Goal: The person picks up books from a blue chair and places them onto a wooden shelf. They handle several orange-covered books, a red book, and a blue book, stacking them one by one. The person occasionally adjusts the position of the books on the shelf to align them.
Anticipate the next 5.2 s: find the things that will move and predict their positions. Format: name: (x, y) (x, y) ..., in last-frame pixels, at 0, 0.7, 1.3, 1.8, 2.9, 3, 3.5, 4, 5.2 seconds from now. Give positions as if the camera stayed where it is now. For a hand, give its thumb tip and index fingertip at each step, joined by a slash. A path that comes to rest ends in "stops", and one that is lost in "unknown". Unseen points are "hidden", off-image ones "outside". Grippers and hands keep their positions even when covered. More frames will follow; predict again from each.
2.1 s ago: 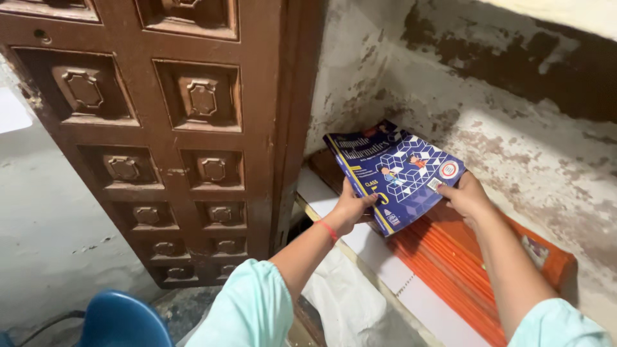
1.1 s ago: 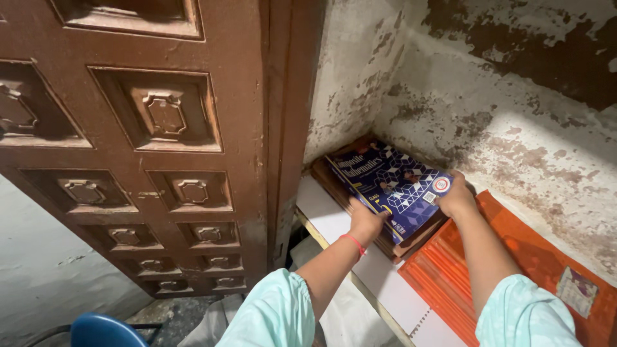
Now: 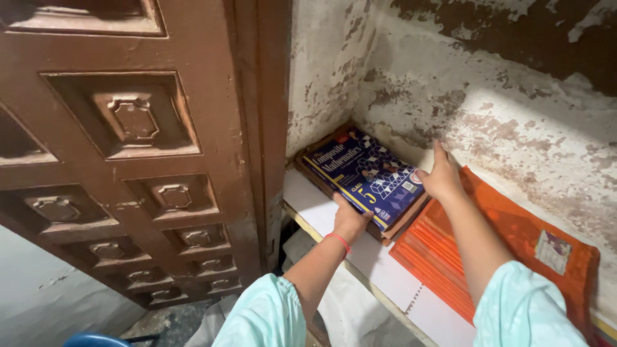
blue Composite Mathematics textbook: (368, 175) (351, 166) stops
left hand: (371, 213)/(341, 195) (364, 277)/(329, 234) outside outside outside outside outside outside outside
right hand: (416, 171)/(438, 138) (386, 291)/(390, 253) outside outside outside outside outside outside outside

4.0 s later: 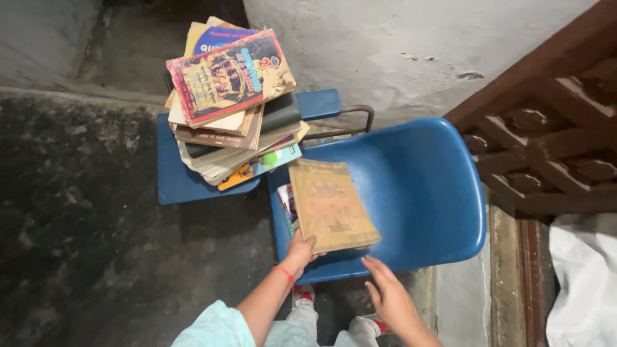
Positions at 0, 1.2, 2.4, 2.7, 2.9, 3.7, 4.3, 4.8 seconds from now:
brown paper-covered Science textbook: (330, 205) (457, 240) (518, 240) (525, 254) (540, 272) outside outside outside
left hand: (315, 236)/(316, 228) (389, 277)/(391, 256) (422, 264)/(425, 255) (444, 298)/(445, 286) (459, 297)/(463, 283) outside/(600, 336) outside outside
right hand: (368, 283)/(365, 260) outside/(491, 314) outside outside outside outside outside outside

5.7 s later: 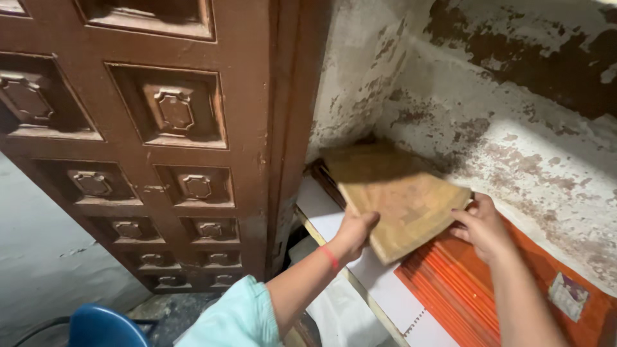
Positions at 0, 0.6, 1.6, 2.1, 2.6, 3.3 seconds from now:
blue Composite Mathematics textbook: (330, 175) (378, 193) (420, 145) (430, 125) (393, 175) (381, 184)
brown paper-covered Science textbook: (395, 196) (342, 300) (368, 218) (385, 159) (353, 183) (330, 180)
left hand: (377, 216)/(372, 200) (300, 320)/(307, 298) (346, 235)/(341, 205) (365, 171)/(359, 148) (379, 200)/(362, 188) (363, 222)/(347, 205)
right hand: (455, 209)/(468, 194) (364, 229)/(382, 211) (452, 154)/(462, 150) (462, 130)/(474, 125) (393, 199)/(396, 194) (372, 224)/(377, 205)

